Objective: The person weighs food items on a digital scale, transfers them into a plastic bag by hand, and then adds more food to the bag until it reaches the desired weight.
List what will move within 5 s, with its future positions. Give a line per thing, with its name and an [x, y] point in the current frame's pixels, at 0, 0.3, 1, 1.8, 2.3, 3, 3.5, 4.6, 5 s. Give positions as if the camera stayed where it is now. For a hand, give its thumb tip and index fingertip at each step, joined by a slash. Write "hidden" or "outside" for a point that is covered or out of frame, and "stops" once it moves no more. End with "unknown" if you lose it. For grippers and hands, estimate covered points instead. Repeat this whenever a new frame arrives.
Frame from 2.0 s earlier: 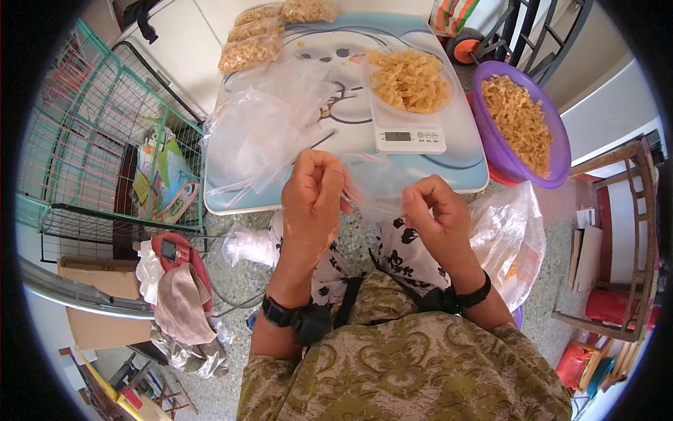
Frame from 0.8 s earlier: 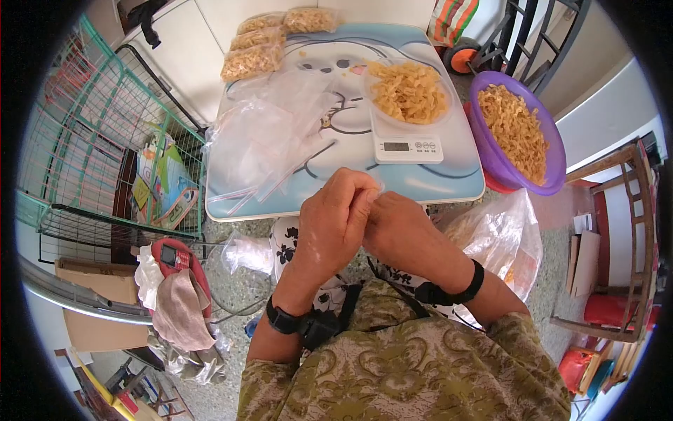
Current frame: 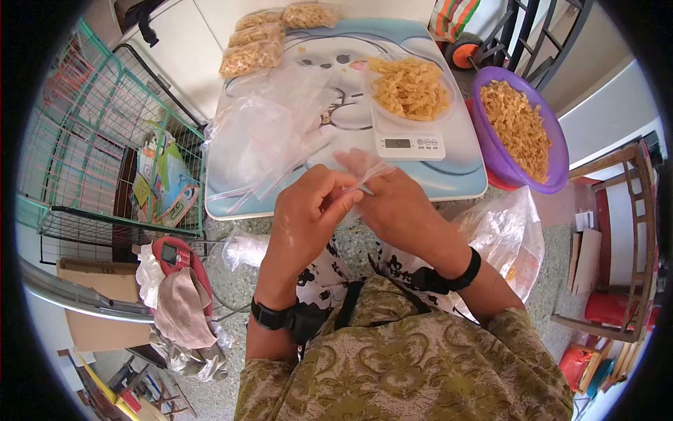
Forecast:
clear zip bag with red seal: [363, 174] [347, 193] [347, 177] [323, 156] [331, 143] [352, 132] [360, 123] [350, 127] [354, 125]
left hand: [354, 191]/[348, 181] [339, 172]/[334, 178] [333, 152]/[331, 159] [303, 138]/[300, 146] [311, 130]/[307, 142] [334, 120]/[337, 130] [339, 117]/[341, 123] [325, 114]/[330, 119] [335, 116]/[336, 122]
right hand: [363, 204]/[361, 196] [351, 230]/[351, 219] [357, 209]/[345, 194] [391, 190]/[377, 173] [358, 191]/[341, 170] [445, 93]/[448, 63] [416, 95]/[408, 64] [420, 81]/[420, 62] [420, 103]/[405, 64]

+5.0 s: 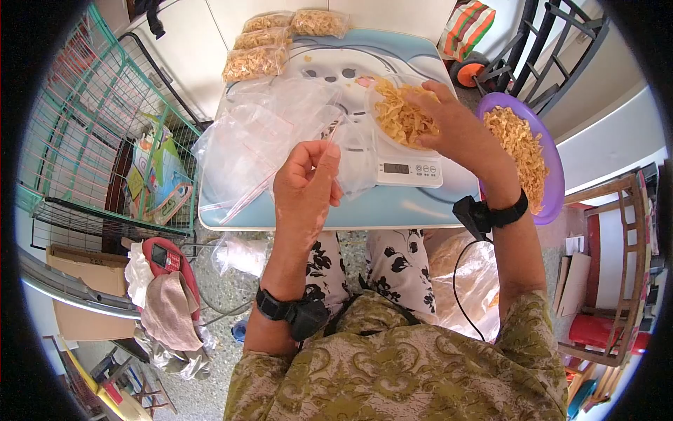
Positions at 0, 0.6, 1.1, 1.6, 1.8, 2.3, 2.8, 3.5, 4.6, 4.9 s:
clear zip bag with red seal: [354, 156] [354, 157] [354, 158] [355, 157] [355, 155] [357, 154] [364, 159] [365, 175] [356, 180] [352, 178]
handful of dried yellow food strips: hidden [417, 113] [436, 98] [447, 80] [453, 79] [446, 87] [386, 133] [368, 150] [360, 169] [357, 166]
left hand: [336, 146]/[336, 150] [338, 147]/[338, 151] [338, 149]/[339, 152] [339, 149]/[339, 151] [339, 146]/[339, 151] [343, 142]/[342, 148] [357, 147]/[351, 142] [342, 152]/[350, 142] [338, 157]/[347, 151] [336, 160]/[345, 156]
right hand: [422, 135]/[412, 93] [416, 125]/[411, 101] [432, 101]/[431, 88] [452, 78]/[444, 70] [462, 76]/[455, 66] [452, 87]/[446, 75] [389, 142]/[388, 122] [371, 155]/[366, 142] [362, 165]/[353, 157] [352, 166]/[354, 162]

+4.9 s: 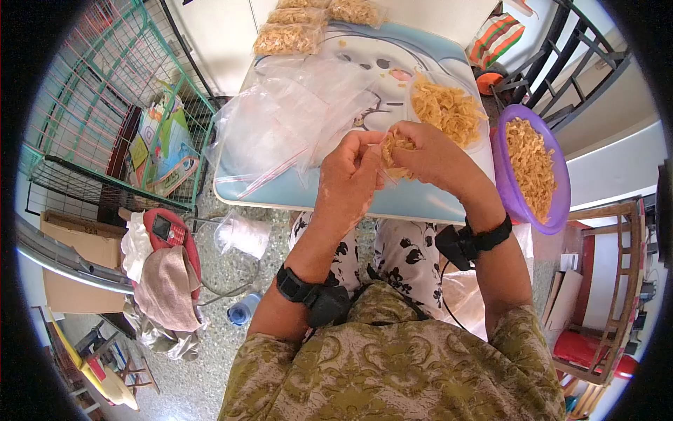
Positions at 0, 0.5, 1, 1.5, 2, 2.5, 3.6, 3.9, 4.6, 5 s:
clear zip bag with red seal: [391, 163] [381, 167] [383, 170] [382, 161] [376, 158] [381, 158] [373, 157] [362, 162] [332, 182] [341, 173]
handful of dried yellow food strips: [396, 153] [394, 163] [389, 161] [385, 156] [375, 154] [380, 155] [373, 156] [364, 161] [334, 184] [340, 176]
small dried yellow food scrap: hidden [356, 123] [356, 123] [356, 123] [356, 123] [356, 123] [356, 123] [356, 123] [364, 125] [376, 133]
left hand: [379, 143]/[386, 141] [366, 144]/[373, 141] [373, 147]/[379, 145] [366, 145]/[373, 141] [359, 145]/[367, 140] [367, 147]/[372, 142] [355, 147]/[357, 142] [346, 151]/[350, 146] [299, 172]/[305, 169] [312, 164]/[318, 155]
right hand: [393, 152]/[392, 149] [393, 142]/[379, 149] [379, 171]/[376, 164] [392, 156]/[380, 147] [384, 152]/[394, 141] [400, 111]/[391, 112] [403, 100]/[385, 110] [400, 175]/[378, 169] [376, 159]/[370, 141] [394, 165]/[386, 137]

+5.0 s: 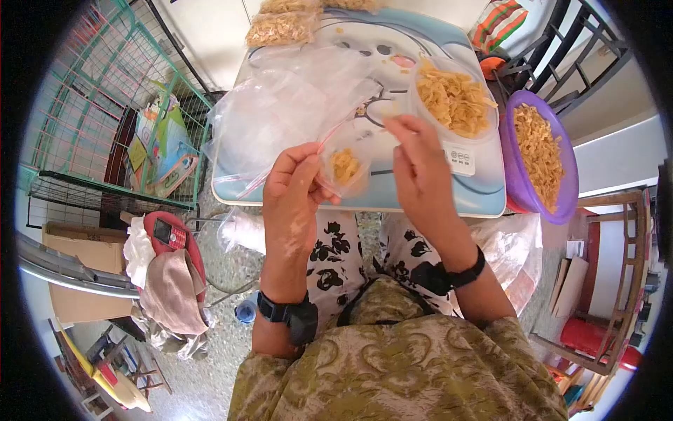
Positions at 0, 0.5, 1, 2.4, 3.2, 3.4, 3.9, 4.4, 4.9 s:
clear zip bag with red seal: [345, 163] [350, 158] [357, 132] [396, 126] stops
handful of dried yellow food strips: [344, 166] [350, 160] [356, 131] [386, 148] [386, 147] [388, 148] hidden hidden hidden
handful of dried yellow food strips: hidden hidden hidden hidden [464, 79] [468, 70] [464, 88] [457, 95] [467, 71]
left hand: [313, 154]/[319, 144] [322, 144]/[328, 134] [299, 126]/[290, 105] [375, 111]/[372, 103] stops
right hand: [402, 153]/[392, 123] [385, 176]/[371, 161] [401, 159]/[401, 148] [437, 113]/[422, 70] [459, 84]/[461, 68] [470, 76]/[468, 66] [464, 88]/[462, 79] [452, 113]/[460, 82] [471, 83]/[473, 70]

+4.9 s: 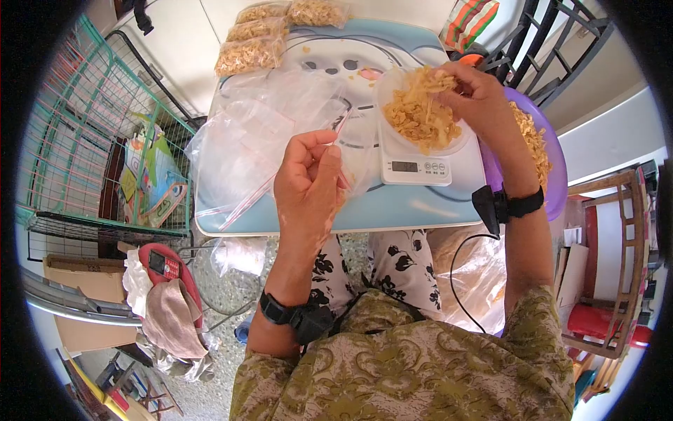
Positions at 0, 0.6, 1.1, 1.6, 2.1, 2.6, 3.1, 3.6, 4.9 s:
clear zip bag with red seal: [356, 157] [361, 156] [360, 156] [358, 156] [358, 145] [361, 153] [355, 169] [351, 173] [350, 180]
handful of dried yellow food strips: [431, 84] [436, 82] [435, 85] [443, 73] [449, 67] [397, 103] [358, 131] [348, 132] [353, 135]
right hand: [436, 97]/[438, 82] [443, 85]/[444, 71] [439, 93]/[431, 69] [455, 72]/[447, 62] [469, 69]/[458, 58] [420, 95]/[409, 79] [371, 134]/[364, 121] [365, 135]/[360, 119] [371, 139]/[364, 121]

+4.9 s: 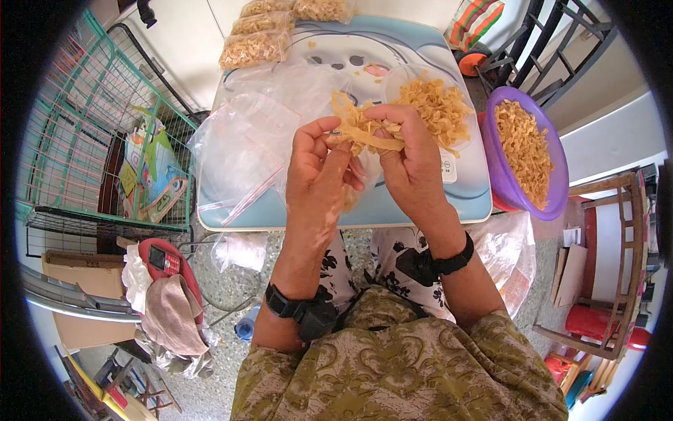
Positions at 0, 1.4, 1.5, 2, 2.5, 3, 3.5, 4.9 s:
clear zip bag with red seal: [360, 174] [351, 175] [350, 175] [346, 175] [351, 168] [341, 170] [331, 169] [325, 169]
handful of dried yellow food strips: [350, 196] [340, 195] [340, 195] [336, 194] [333, 197] [331, 199] [328, 202] [323, 202]
handful of dried yellow food strips: [364, 128] [355, 160] [351, 160] [343, 166] [351, 163] [343, 165] [329, 156] [325, 153]
left hand: [344, 139]/[338, 121] [334, 146]/[324, 130] [334, 147]/[323, 130] [326, 149]/[316, 133] [328, 153]/[318, 135] [325, 153]/[315, 137] [313, 151]/[305, 136] [313, 153]/[307, 135]
right hand: [382, 133]/[376, 114] [367, 163]/[362, 138] [363, 161]/[361, 146] [358, 161]/[347, 145] [364, 119]/[348, 113] [354, 134]/[343, 129] [381, 118]/[366, 107] [348, 207]/[331, 181]

